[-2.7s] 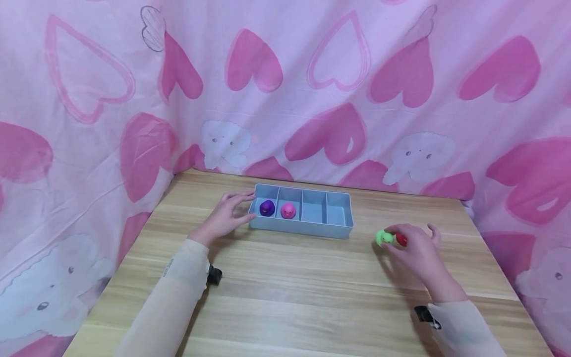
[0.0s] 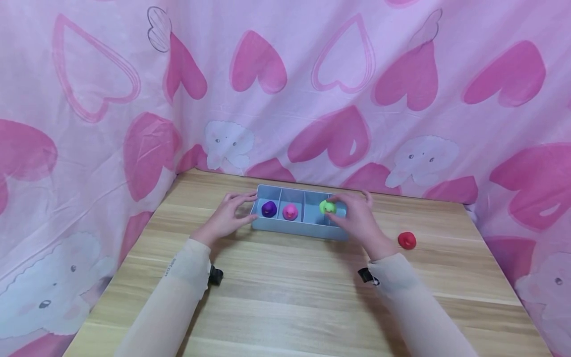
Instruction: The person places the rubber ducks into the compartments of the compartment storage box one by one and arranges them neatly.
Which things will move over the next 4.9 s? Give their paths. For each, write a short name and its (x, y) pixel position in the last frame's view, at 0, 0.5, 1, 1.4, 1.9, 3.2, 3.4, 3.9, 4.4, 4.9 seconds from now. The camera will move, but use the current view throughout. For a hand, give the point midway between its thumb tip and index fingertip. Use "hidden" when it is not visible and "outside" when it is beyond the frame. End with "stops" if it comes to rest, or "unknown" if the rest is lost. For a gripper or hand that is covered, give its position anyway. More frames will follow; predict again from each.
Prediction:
green rubber duck: (327, 207) (317, 208) (316, 212) stops
right hand: (328, 208) (317, 210) (314, 212) (313, 213) (313, 214) (378, 211) (389, 217) (405, 231) (411, 241) (412, 243)

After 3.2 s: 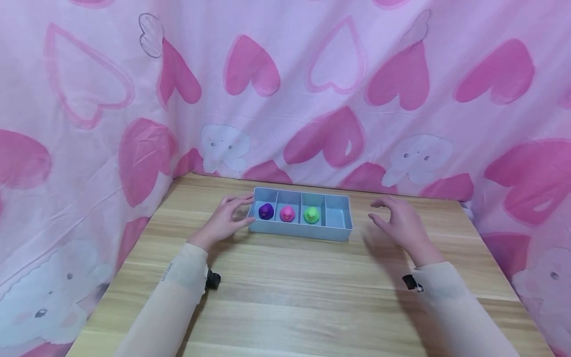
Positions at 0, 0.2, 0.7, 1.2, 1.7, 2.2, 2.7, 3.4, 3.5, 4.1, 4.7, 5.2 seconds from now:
red rubber duck: (404, 238) (404, 238) (404, 238) (404, 238) (404, 238) (400, 238) (392, 228) (378, 218) (376, 216) (364, 210) (344, 209) (337, 212)
right hand: (374, 211) (385, 216) (401, 230) (408, 240) (409, 241) (405, 241) (395, 230) (382, 220) (380, 218) (368, 211) (348, 211) (338, 214)

